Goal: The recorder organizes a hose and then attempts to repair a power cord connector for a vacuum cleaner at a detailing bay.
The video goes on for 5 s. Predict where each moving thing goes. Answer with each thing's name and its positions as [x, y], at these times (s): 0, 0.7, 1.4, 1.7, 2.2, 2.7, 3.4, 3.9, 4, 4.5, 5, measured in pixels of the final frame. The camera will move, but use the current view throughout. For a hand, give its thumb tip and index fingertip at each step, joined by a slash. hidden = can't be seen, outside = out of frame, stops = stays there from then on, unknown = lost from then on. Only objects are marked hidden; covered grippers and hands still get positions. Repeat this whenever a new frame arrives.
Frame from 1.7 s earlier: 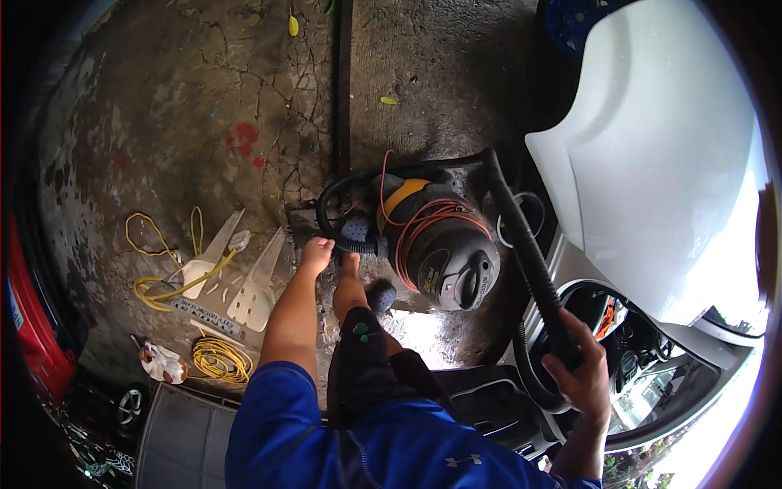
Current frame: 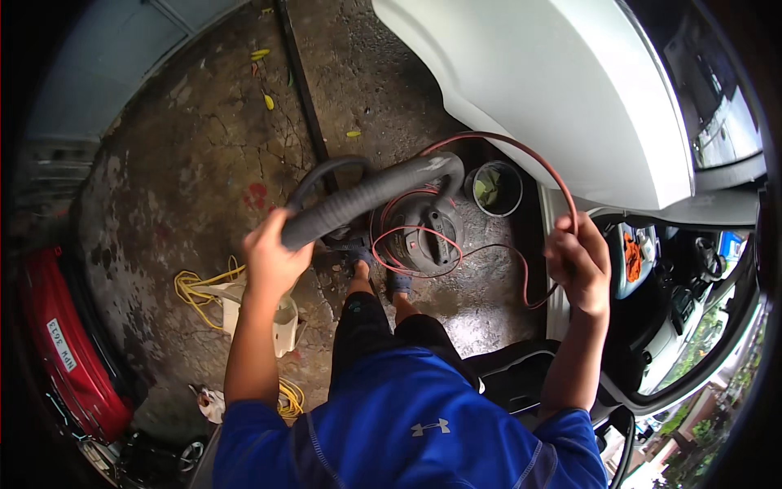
black ribbed vacuum hose: [360, 198] [353, 350] [375, 353] [321, 386] [302, 323] [297, 321] [262, 305] [274, 294] [265, 298] stops
red power cord with black plug: [544, 165] [578, 456] [416, 286] [347, 287] [299, 309] [290, 345] [298, 304] [293, 303] [293, 302] [288, 306] [285, 307]
left hand: [307, 234]/[295, 219] [339, 425]/[316, 424] [339, 416]/[327, 407] [255, 398]/[240, 390] [226, 335]/[224, 323] [237, 336]/[232, 323] [235, 328]/[223, 310] [231, 323]/[233, 311] [225, 323]/[243, 324] [246, 343]/[249, 328] [247, 338]/[252, 331]

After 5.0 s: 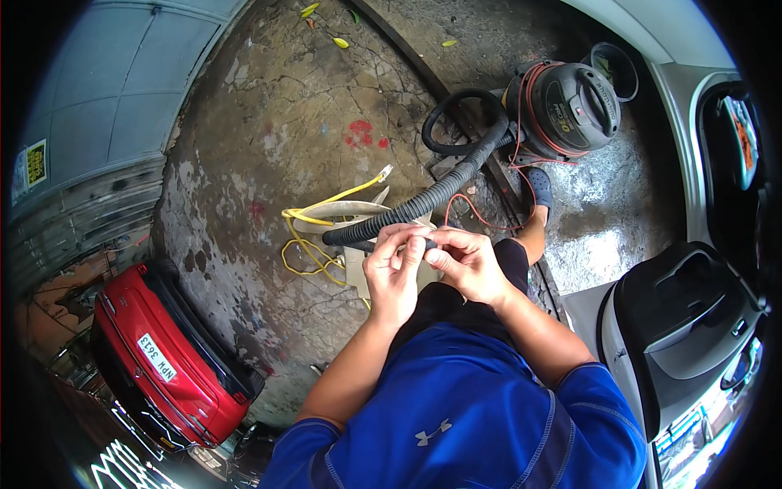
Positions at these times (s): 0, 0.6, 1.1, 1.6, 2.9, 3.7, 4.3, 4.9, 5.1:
red power cord with black plug: [457, 199] [465, 218] [492, 380] [568, 219] [533, 251] [526, 250] [515, 241] [481, 343] [477, 362]
left hand: [418, 241]/[422, 230] [466, 320]/[463, 281] outside [432, 296]/[415, 271] [417, 322]/[409, 323] [442, 338]/[446, 325] [420, 325]/[431, 311] [453, 356]/[469, 304] [447, 376]/[468, 323]
right hand: [427, 257]/[417, 240] [447, 310]/[426, 285] [478, 466]/outside [531, 276]/[532, 264] [499, 301]/[500, 294] [461, 318]/[461, 306] [440, 322]/[438, 315] [480, 334]/[457, 323] [477, 357]/[455, 353]

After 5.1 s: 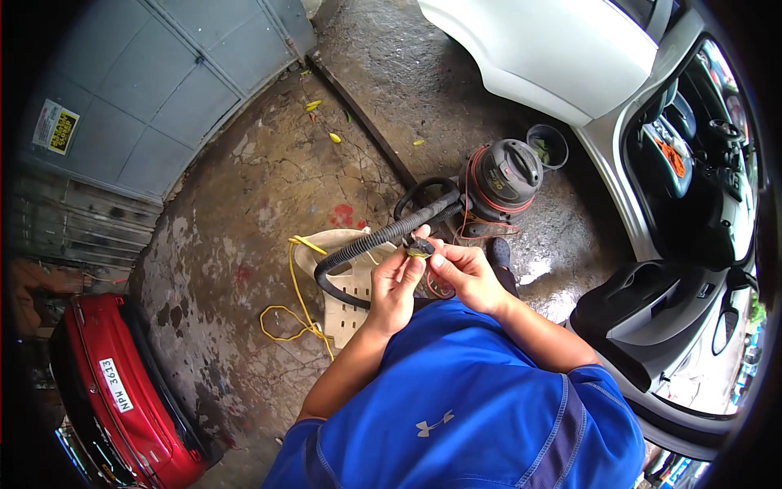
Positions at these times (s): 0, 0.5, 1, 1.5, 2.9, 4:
red power cord with black plug: [435, 263] [464, 261] [488, 248] [525, 224] [598, 184] [601, 226]
left hand: [416, 258]/[425, 231] [433, 256]/[440, 253] [464, 219]/[484, 209] [515, 200]/[517, 190] [606, 213]/[600, 192] [611, 253]/[600, 216]
right hand: [435, 260]/[421, 267] [490, 293]/[497, 282] [490, 260]/[481, 235] [520, 243]/[505, 240] [640, 261]/[645, 271] [601, 261]/[614, 216]

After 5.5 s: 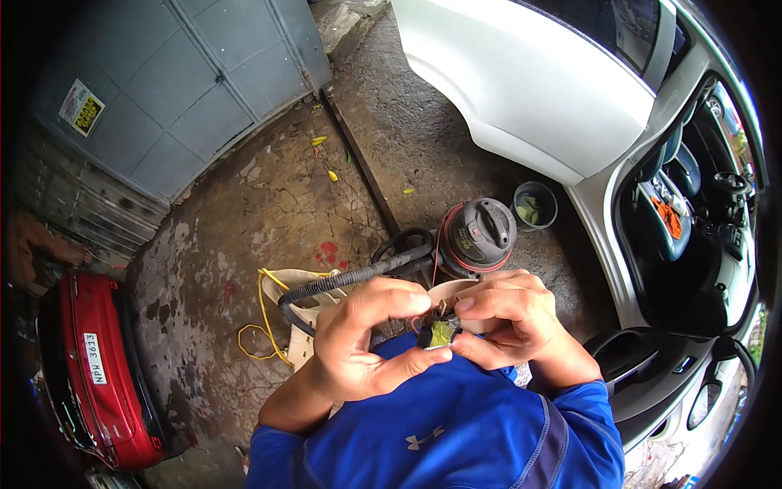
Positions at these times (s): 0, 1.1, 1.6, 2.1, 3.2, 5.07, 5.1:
red power cord with black plug: [437, 312] [433, 305] [426, 330] [410, 313] [395, 308] [182, 319] [184, 312]
small white tape roll: [470, 322] [462, 303] hidden hidden hidden [359, 313] [357, 313]
left hand: [446, 356]/[423, 307] [433, 333]/[407, 288] [439, 370]/[420, 310] [416, 354]/[395, 296] [353, 309]/[353, 249] [95, 388]/[107, 385] [115, 363]/[127, 364]
right hand: [450, 336]/[462, 303] [428, 316]/[440, 286] [424, 352]/[441, 311] [400, 339]/[419, 292] [399, 329]/[397, 316] [374, 320]/[357, 314] [372, 322]/[355, 314]

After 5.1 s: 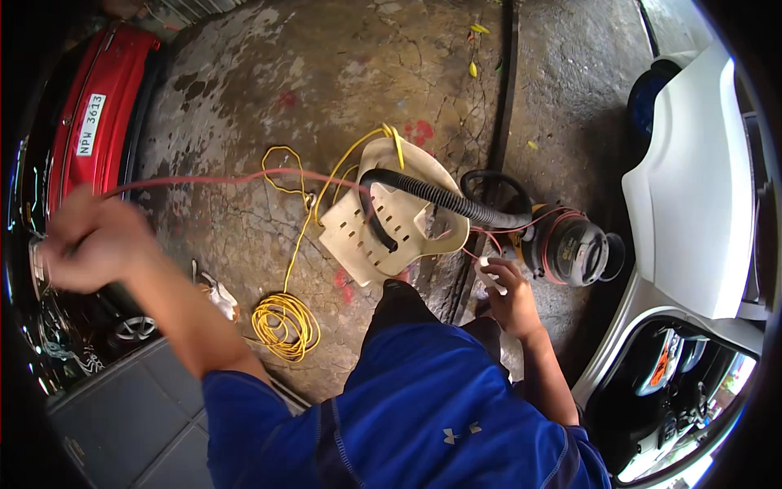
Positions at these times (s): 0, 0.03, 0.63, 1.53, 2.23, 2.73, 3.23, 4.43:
red power cord with black plug: [293, 172] [307, 165] [378, 226] [383, 231] [393, 245] [387, 251] [405, 289] [408, 312]
small white tape roll: [491, 274] [487, 270] [404, 253] hidden hidden hidden hidden hidden
left hand: [53, 260]/[76, 247] [102, 203]/[125, 203] [360, 234]/[355, 236] [392, 246]/[386, 248] [367, 269]/[363, 267] [371, 280]/[367, 277] [361, 347]/[358, 341] [355, 321]/[354, 308]
right hand: [500, 291]/[491, 275] [495, 290]/[487, 271] [416, 270]/[411, 257] [454, 357]/[457, 354] [446, 354]/[447, 353] [447, 415]/[450, 411] outside [367, 407]/[369, 406]

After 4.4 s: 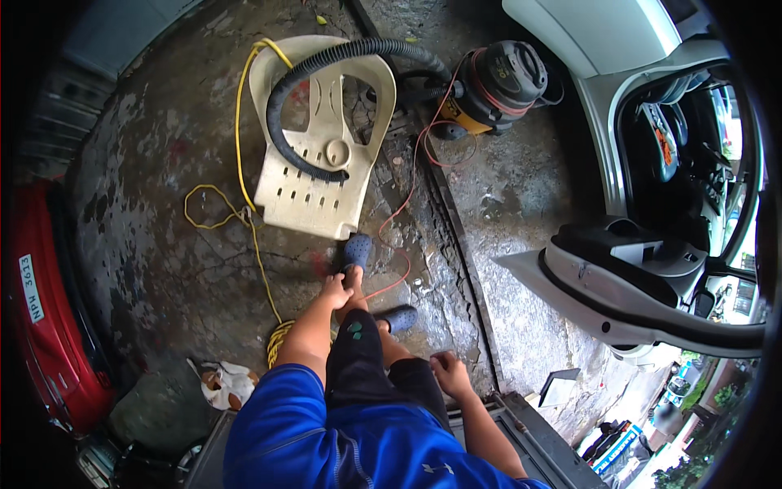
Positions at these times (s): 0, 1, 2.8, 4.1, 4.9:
black ribbed vacuum hose: [342, 53] [342, 53] [366, 11] outside outside
red power cord with black plug: [391, 226] [610, 264] hidden [661, 104] [666, 115]
beige plastic chair: [323, 144] [323, 144] [323, 144] [365, 51] [372, 41]
left hand: [350, 289]/[340, 278] [435, 302]/[423, 301] [322, 33]/[310, 29] [382, 31]/[380, 15] [443, 117]/[445, 116]
right hand: [432, 361]/[434, 360] [679, 219]/[669, 205] unknown

